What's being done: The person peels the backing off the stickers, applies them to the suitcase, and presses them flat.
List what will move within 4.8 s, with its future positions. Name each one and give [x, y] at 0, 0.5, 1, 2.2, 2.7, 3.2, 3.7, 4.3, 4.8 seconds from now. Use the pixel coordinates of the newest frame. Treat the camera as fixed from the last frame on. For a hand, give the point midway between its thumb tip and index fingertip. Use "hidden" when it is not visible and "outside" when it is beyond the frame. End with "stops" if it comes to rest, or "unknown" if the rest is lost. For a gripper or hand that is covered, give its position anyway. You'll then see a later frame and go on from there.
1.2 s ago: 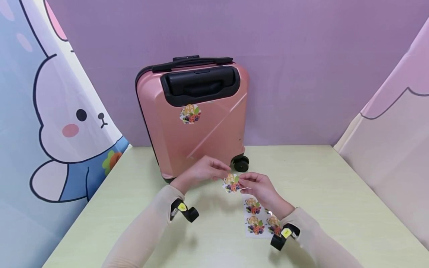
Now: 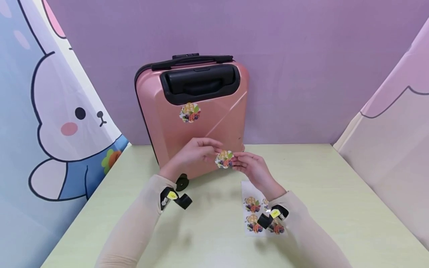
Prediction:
round fruit sticker: [225, 159] [223, 152] [221, 145] [220, 126] [219, 118] [217, 112] [214, 110] stops
left hand: [218, 148] [217, 142] [214, 135] [213, 115] [213, 110] [213, 108] [213, 105] [212, 104] [208, 101]
right hand: [235, 157] [234, 151] [232, 145] [231, 127] [230, 121] [227, 117] stops

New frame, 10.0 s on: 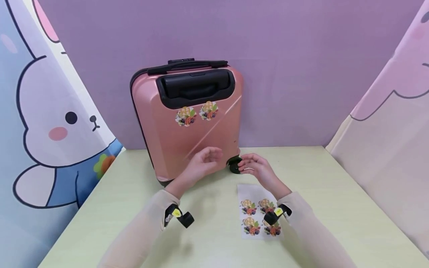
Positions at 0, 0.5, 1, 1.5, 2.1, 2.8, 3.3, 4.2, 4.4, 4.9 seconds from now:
round fruit sticker: [267, 206] [267, 206] [267, 206] [267, 206] [267, 206] [262, 200] [256, 193] [247, 186] stops
white sticker backing sheet: [259, 211] [259, 211] [259, 211] [259, 211] [259, 212] [253, 204] [246, 196] [238, 189] stops
left hand: [219, 158] [229, 174] [236, 185] [245, 193] [252, 200] [251, 193] [251, 185] [250, 180] stops
right hand: [242, 160] [256, 174] [271, 184] [273, 194] [270, 199] [268, 192] [263, 184] [254, 178] stops

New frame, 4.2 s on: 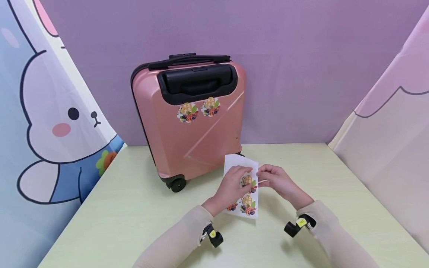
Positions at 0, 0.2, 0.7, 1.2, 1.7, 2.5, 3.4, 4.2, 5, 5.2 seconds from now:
round fruit sticker: [249, 184] [248, 183] [247, 183] [244, 182] [242, 183] [243, 186] [244, 187] [245, 188] [244, 191] [243, 191]
left hand: [252, 177] [251, 177] [251, 179] [248, 179] [246, 180] [244, 180] [242, 180] [240, 182] stops

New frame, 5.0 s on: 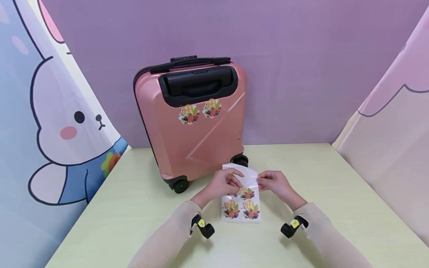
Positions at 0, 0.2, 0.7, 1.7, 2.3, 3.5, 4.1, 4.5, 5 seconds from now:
round fruit sticker: [246, 192] [245, 193] [243, 193] [241, 190] [237, 187] [230, 178] [229, 174] [228, 169] [227, 158]
white sticker backing sheet: [241, 194] [242, 194] [246, 197] [249, 201] stops
left hand: [240, 184] [239, 184] [237, 182] [234, 176] [230, 173] [223, 162] [224, 159] [223, 152] [221, 145]
right hand: [256, 180] [257, 180] [260, 184] [264, 192] [262, 188] [240, 182] [238, 178] [236, 172] [235, 160]

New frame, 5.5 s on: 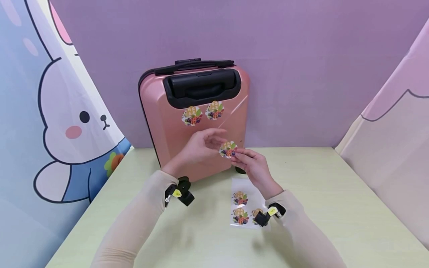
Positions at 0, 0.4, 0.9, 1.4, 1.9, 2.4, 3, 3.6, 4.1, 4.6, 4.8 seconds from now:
round fruit sticker: [229, 150] [227, 143] [223, 138] [220, 134] [219, 133] stops
left hand: [222, 142] [221, 138] [220, 134] [219, 132] [219, 132] [218, 132] [217, 132] [216, 130] [209, 121] [201, 116] [198, 118]
right hand: [236, 153] [233, 148] [229, 143] [227, 140] [226, 139] [226, 140] [227, 142] [226, 143] [223, 143] [216, 139] [213, 136]

